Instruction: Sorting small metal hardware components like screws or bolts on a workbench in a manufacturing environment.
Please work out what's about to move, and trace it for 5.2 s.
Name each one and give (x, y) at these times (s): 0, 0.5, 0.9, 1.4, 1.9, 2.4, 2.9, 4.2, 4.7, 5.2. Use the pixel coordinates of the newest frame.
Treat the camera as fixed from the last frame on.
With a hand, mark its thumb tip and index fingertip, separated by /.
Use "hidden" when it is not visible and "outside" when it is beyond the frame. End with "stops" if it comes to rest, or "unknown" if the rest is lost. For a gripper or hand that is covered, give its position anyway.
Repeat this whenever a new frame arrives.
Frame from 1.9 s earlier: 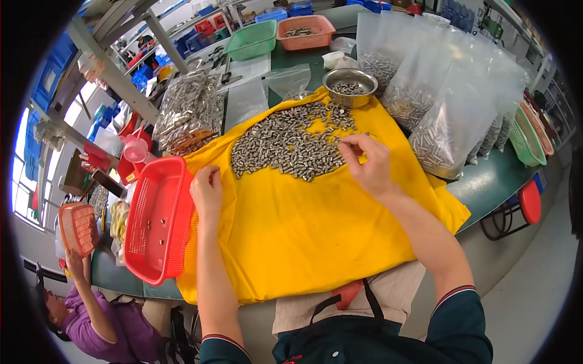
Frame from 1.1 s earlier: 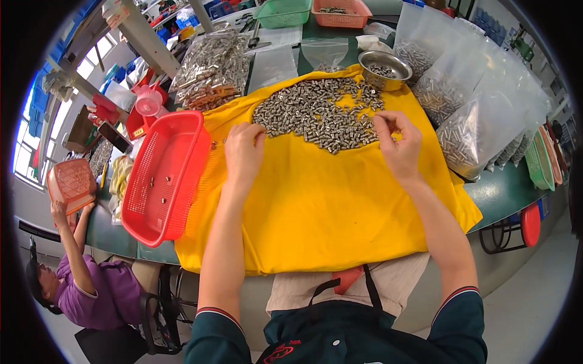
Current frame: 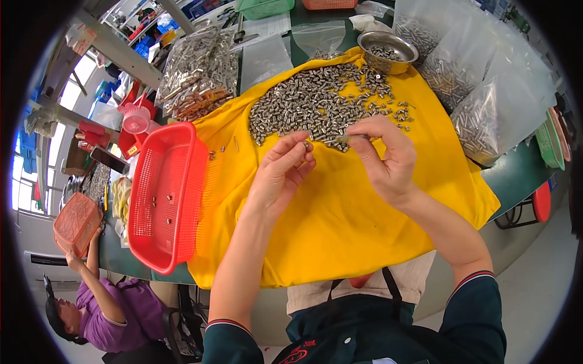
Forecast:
thin metal pin gauge: (343, 138) (332, 145) (332, 145) (332, 147) (332, 147) (329, 148) (337, 137) (328, 144) (329, 147) (327, 150)
small metal cylinder part: (308, 147) (319, 150) (319, 151) (317, 149) (319, 152) (316, 153) hidden hidden hidden hidden
left hand: (296, 143)/(301, 137) (307, 151)/(314, 145) (307, 152)/(313, 147) (307, 145)/(315, 144) (309, 151)/(313, 150) (306, 150)/(309, 150) (277, 135)/(273, 134) (301, 150)/(310, 144) (304, 150)/(309, 150) (305, 153)/(307, 152)
right hand: (347, 139)/(350, 132) (338, 147)/(344, 142) (337, 146)/(341, 142) (341, 146)/(344, 143) (338, 148)/(343, 144) (338, 144)/(340, 143) (343, 133)/(342, 135) (339, 139)/(339, 140) (336, 147)/(339, 146) (335, 149)/(338, 148)

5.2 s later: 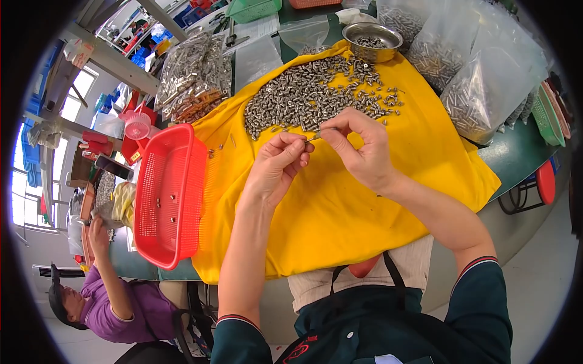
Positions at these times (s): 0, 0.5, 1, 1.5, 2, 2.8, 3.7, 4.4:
thin metal pin gauge: (316, 136) (347, 91) (351, 95) (344, 96) (322, 130) (320, 133) hidden (330, 117)
small metal cylinder part: (381, 192) (381, 192) (306, 146) hidden hidden hidden hidden hidden
left hand: (296, 141)/(299, 140) (345, 164)/(344, 165) (301, 141)/(304, 141) (251, 135)/(247, 136) (299, 143)/(302, 136) (300, 144)/(305, 136) (300, 142)/(299, 139) (253, 124)/(258, 128)
right hand: (323, 134)/(326, 133) (351, 87)/(350, 92) (350, 94)/(349, 96) (345, 97)/(345, 99) (328, 125)/(331, 125) (327, 126)/(329, 127) unknown

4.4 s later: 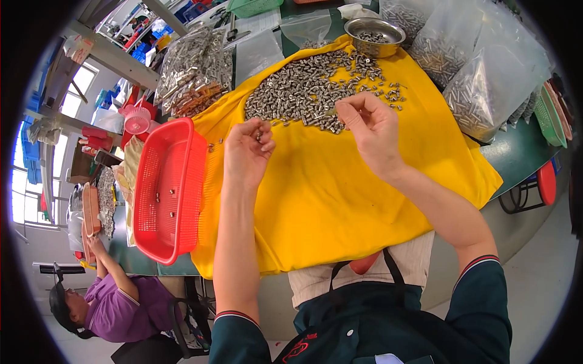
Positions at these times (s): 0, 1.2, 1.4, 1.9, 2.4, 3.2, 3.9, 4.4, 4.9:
thin metal pin gauge: (331, 112) (322, 124) (319, 126) (317, 130) (318, 128) (329, 114) (327, 118) (319, 127) (321, 122)
small metal cylinder part: hidden (295, 129) (306, 134) (306, 137) (303, 134) hidden hidden hidden hidden
small metal cylinder part: hidden hidden hidden hidden hidden hidden (280, 122) (306, 136) (302, 134)
left hand: (253, 118)/(257, 122) (282, 126)/(289, 129) (295, 133)/(302, 133) (296, 135)/(301, 134) (293, 129)/(300, 130) (233, 119)/(239, 124) (271, 122)/(275, 121) (297, 136)/(300, 132) (294, 135)/(298, 130)
right hand: (337, 108)/(337, 111) (329, 121)/(331, 121) (325, 124)/(329, 124) (326, 124)/(328, 124) (325, 126)/(330, 126) (334, 110)/(334, 114) (333, 114)/(333, 116) (326, 123)/(327, 124) (329, 117)/(330, 119)

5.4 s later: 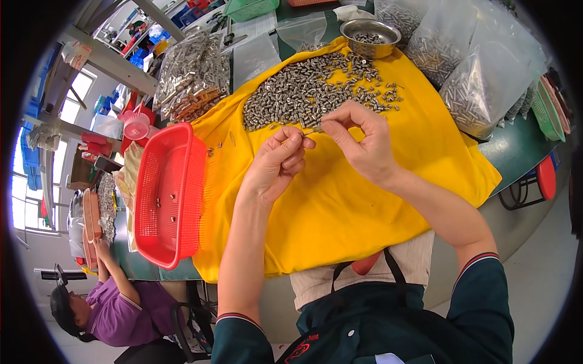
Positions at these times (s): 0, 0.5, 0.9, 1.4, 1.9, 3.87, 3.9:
thin metal pin gauge: (317, 129) (325, 116) (324, 117) (317, 126) (315, 127) hidden hidden
small metal cylinder part: hidden hidden (281, 126) (301, 132) (302, 131) hidden hidden
left hand: (292, 133)/(296, 137) (274, 126)/(277, 130) (274, 127)/(270, 129) (295, 133)/(292, 134) (297, 133)/(294, 133) (128, 237)/(121, 241) (133, 241)/(129, 246)
right hand: (324, 126)/(325, 125) (329, 114)/(329, 117) (329, 113)/(328, 117) (324, 123)/(327, 124) (322, 127)/(325, 126) (343, 107)/(343, 109) (344, 105)/(345, 108)

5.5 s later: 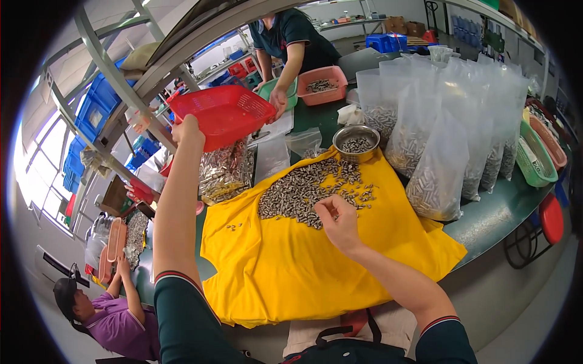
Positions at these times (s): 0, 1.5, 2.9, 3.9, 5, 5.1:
red plastic basket: (223, 116) (240, 108) (198, 250) stops
left hand: (191, 117)/(186, 115) (205, 121)/(194, 87) (308, 228)/(308, 214) (294, 226)/(294, 217) (290, 229)/(291, 227) (293, 229)/(295, 224)
right hand: (315, 207)/(318, 209) (315, 210)/(318, 211) (337, 192)/(339, 196) (326, 201)/(329, 203) (314, 223)/(315, 221) (313, 225)/(312, 223)

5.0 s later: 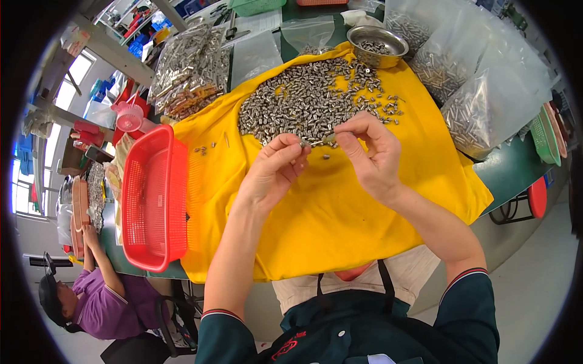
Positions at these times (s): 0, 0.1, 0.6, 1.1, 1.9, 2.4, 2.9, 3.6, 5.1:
thin metal pin gauge: (329, 139) (324, 142) (324, 140) (321, 137) (323, 140) (341, 121) (338, 118) (321, 141) (330, 127)
small metal cylinder part: (325, 157) (325, 157) (325, 157) (325, 157) (325, 157) (325, 157) (319, 152) (310, 145) hidden
left hand: (292, 147)/(293, 143) (297, 147)/(299, 139) (299, 147)/(303, 139) (297, 143)/(302, 135) (297, 144)/(301, 141) (291, 139)/(291, 138) (321, 156)/(319, 152) (299, 147)/(300, 142) (304, 153)/(300, 148)
right hand: (336, 137)/(338, 135) (334, 140)/(332, 137) (331, 137)/(332, 136) (327, 134)/(329, 134) (328, 138)/(334, 138) (346, 119)/(347, 119) (344, 116)/(345, 119) (327, 136)/(331, 138) (337, 124)/(337, 126)

